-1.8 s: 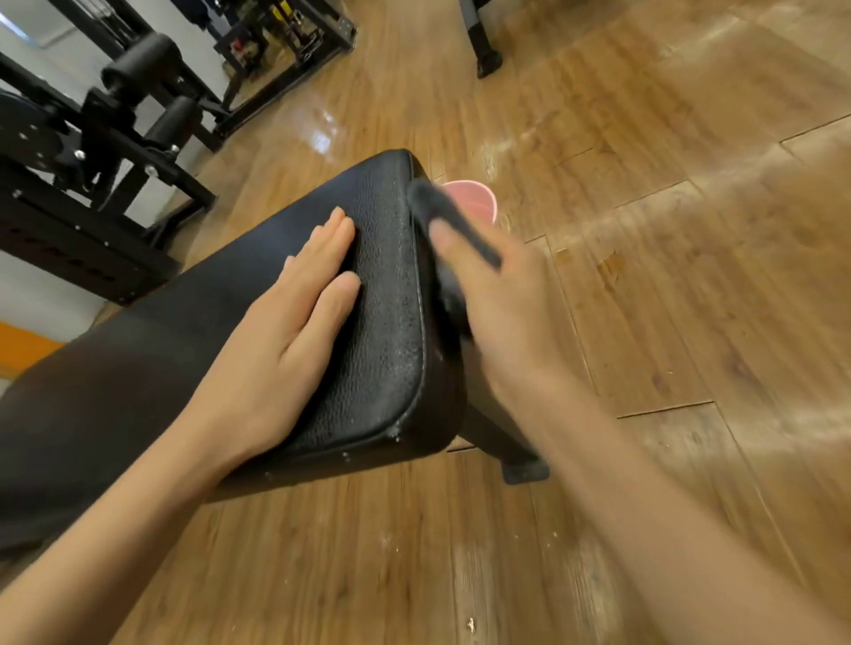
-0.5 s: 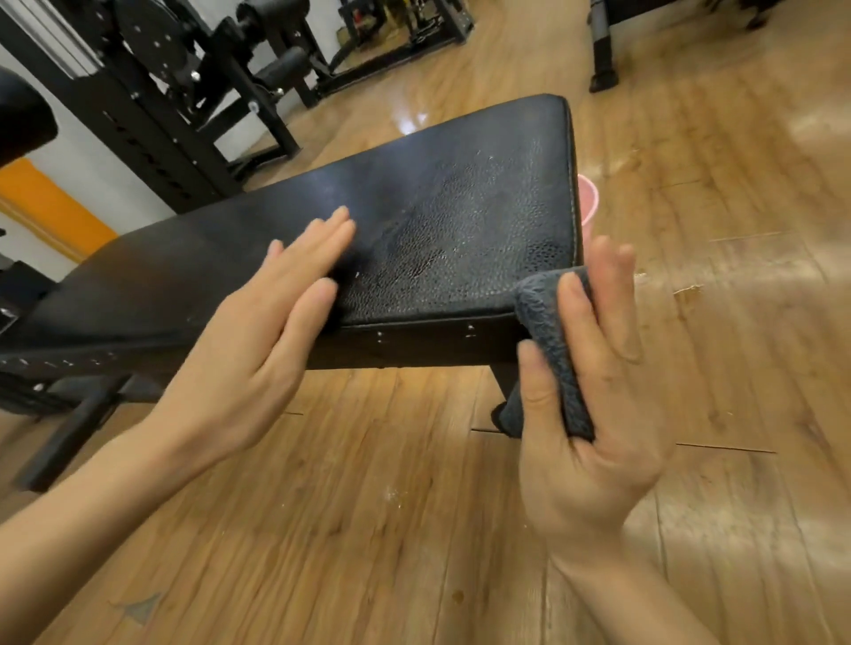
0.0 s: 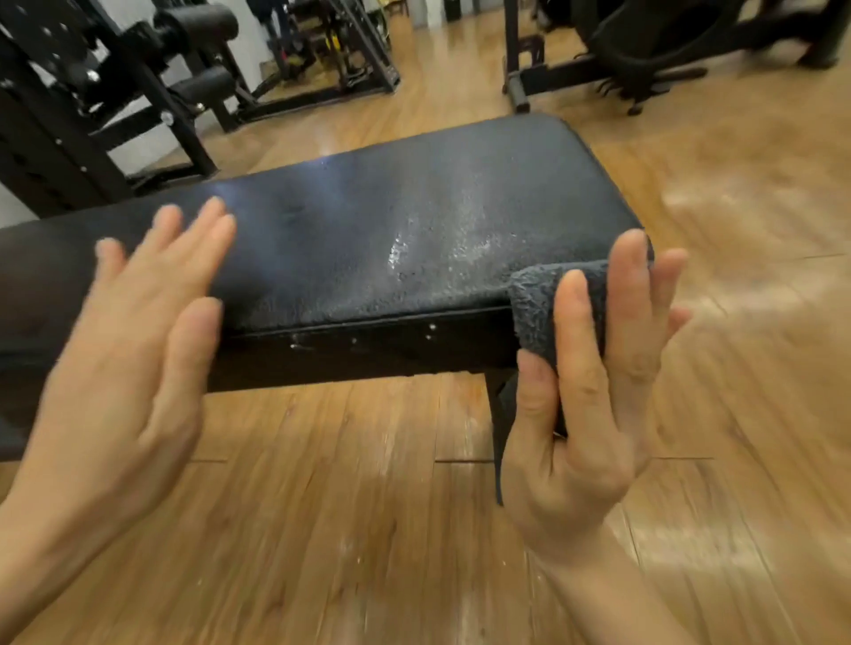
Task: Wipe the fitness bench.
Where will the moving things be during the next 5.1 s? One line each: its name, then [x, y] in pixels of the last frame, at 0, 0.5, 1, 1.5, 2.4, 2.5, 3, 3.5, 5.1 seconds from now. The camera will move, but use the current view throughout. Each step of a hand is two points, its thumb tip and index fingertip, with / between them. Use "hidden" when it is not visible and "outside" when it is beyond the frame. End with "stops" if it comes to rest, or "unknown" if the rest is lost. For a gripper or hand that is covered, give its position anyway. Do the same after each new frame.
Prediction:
dark gray cleaning cloth: [579, 321] [528, 312] [554, 298] [440, 337] [203, 385] [85, 369] [135, 384] [196, 368] [69, 388]

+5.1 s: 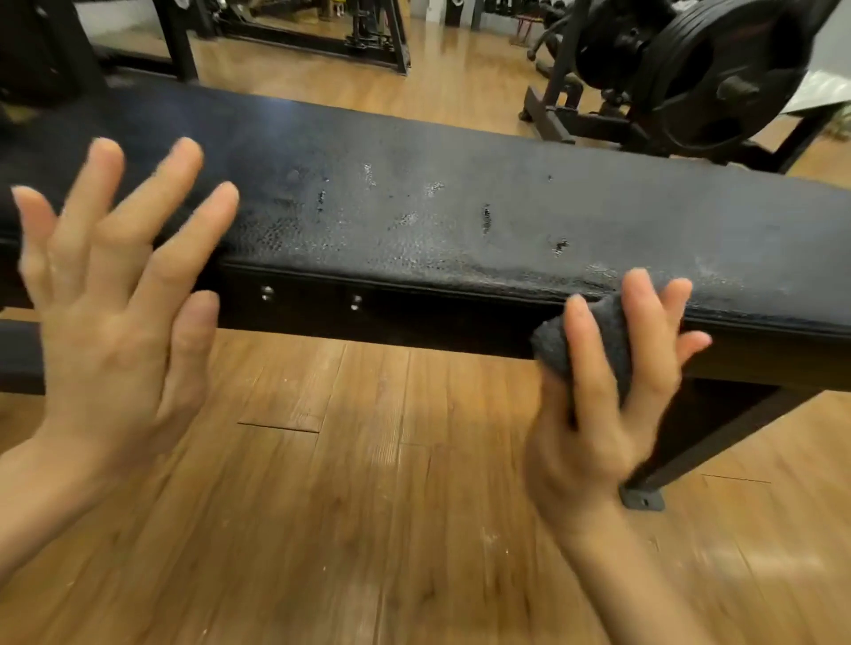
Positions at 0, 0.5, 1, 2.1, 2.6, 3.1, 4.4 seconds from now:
dark gray cleaning cloth: [601, 346] [530, 340] [248, 293] [175, 331] [36, 320] [40, 331] [274, 267]
left hand: [203, 279]/[220, 175] [208, 283]/[211, 179] outside outside outside outside outside/[39, 113]
right hand: [564, 322]/[595, 288] [508, 327]/[522, 290] [235, 284]/[184, 226] [202, 315]/[124, 253] [66, 287]/outside [77, 307]/outside [321, 259]/[259, 247]

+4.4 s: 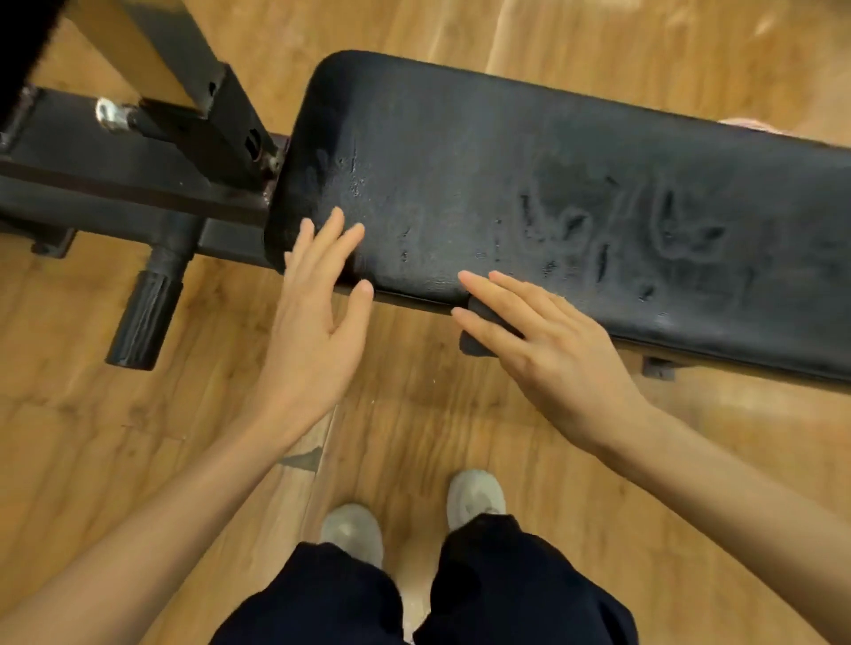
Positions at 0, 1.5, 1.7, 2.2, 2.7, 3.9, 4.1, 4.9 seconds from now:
dark gray cleaning cloth: [484, 326] hidden hidden outside outside outside outside outside

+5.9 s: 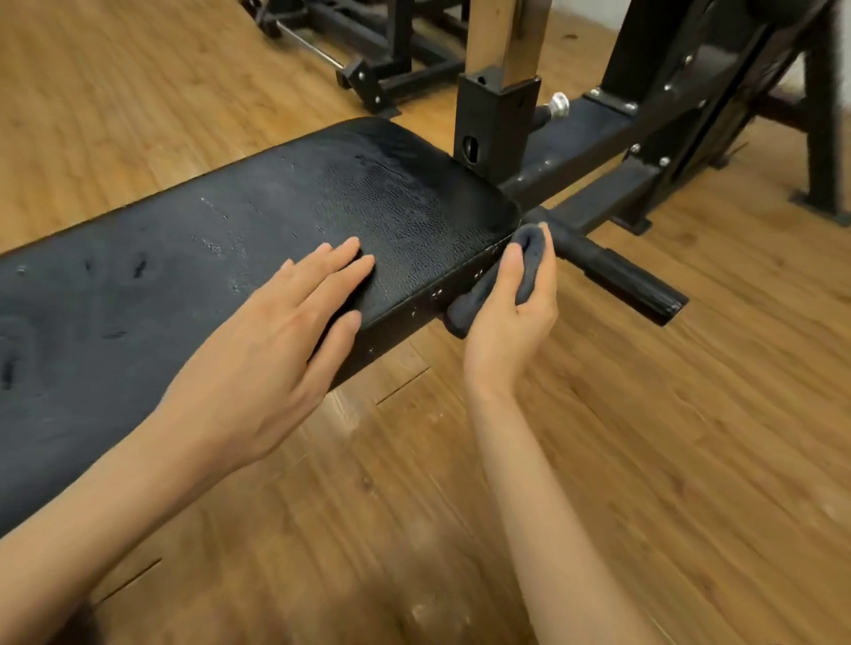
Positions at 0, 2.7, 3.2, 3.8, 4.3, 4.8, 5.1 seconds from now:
dark gray cleaning cloth: [503, 277] hidden hidden [227, 403] [263, 396] [77, 519] [122, 503]

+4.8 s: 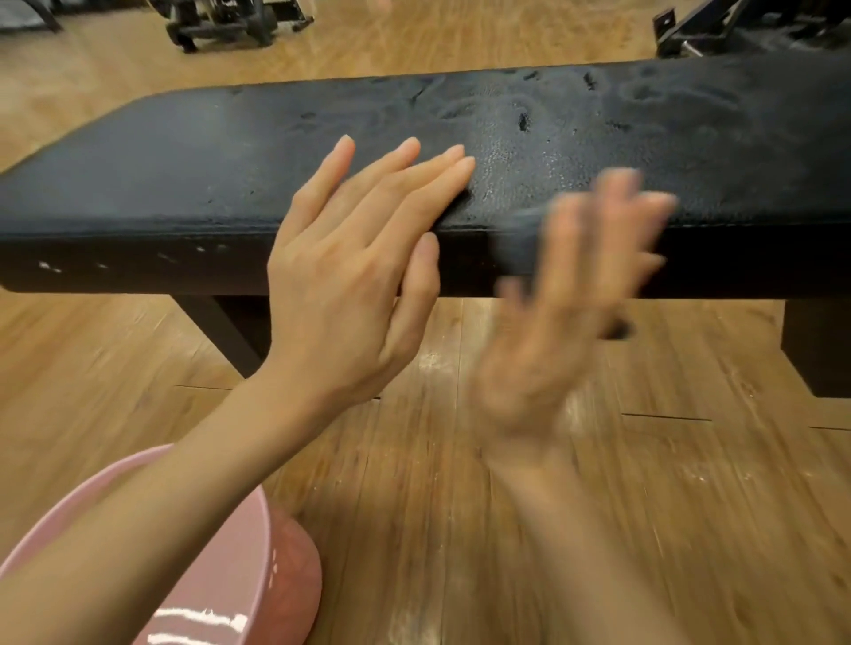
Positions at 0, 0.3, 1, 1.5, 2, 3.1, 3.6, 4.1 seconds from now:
dark gray cleaning cloth: [532, 250] [577, 258] [326, 259] [344, 261] [368, 265] [4, 265] [65, 253] [131, 240]
left hand: [415, 218]/[451, 153] [202, 214]/[213, 118] [107, 213]/[143, 145] [112, 214]/[141, 143] outside outside unknown
right hand: [525, 266]/[587, 209] [573, 267]/[613, 206] [283, 245]/[246, 202] [317, 282]/[270, 247] [351, 300]/[288, 274] [24, 243]/outside unknown

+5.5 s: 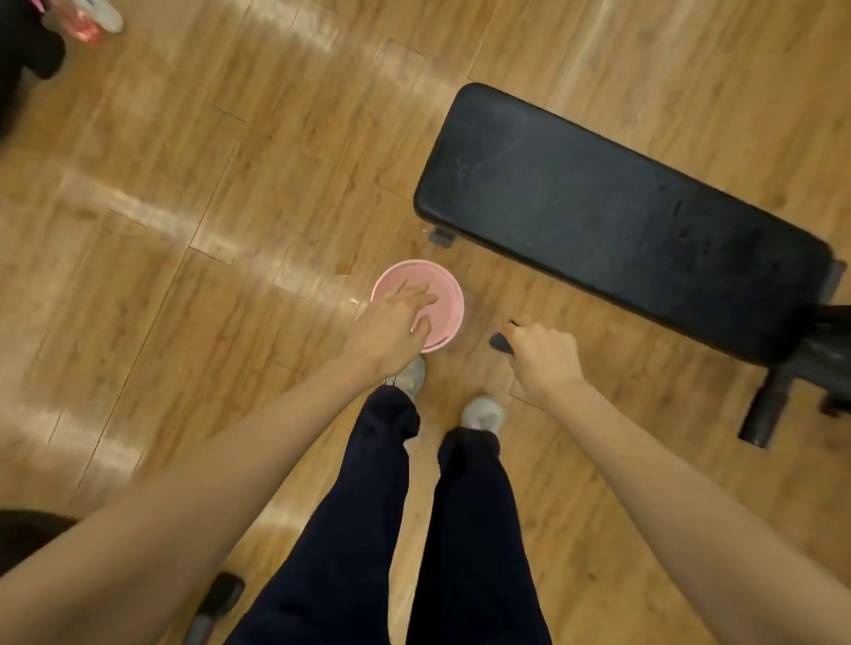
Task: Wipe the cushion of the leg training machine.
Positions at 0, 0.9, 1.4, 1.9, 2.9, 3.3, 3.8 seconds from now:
dark gray cleaning cloth: [503, 343] [378, 460] [68, 629] outside outside outside outside
left hand: [422, 315]/[434, 288] [212, 620]/[221, 582] outside outside outside outside outside
right hand: [526, 352]/[503, 338] [395, 462]/[387, 465] [68, 630]/[72, 611] outside outside outside outside

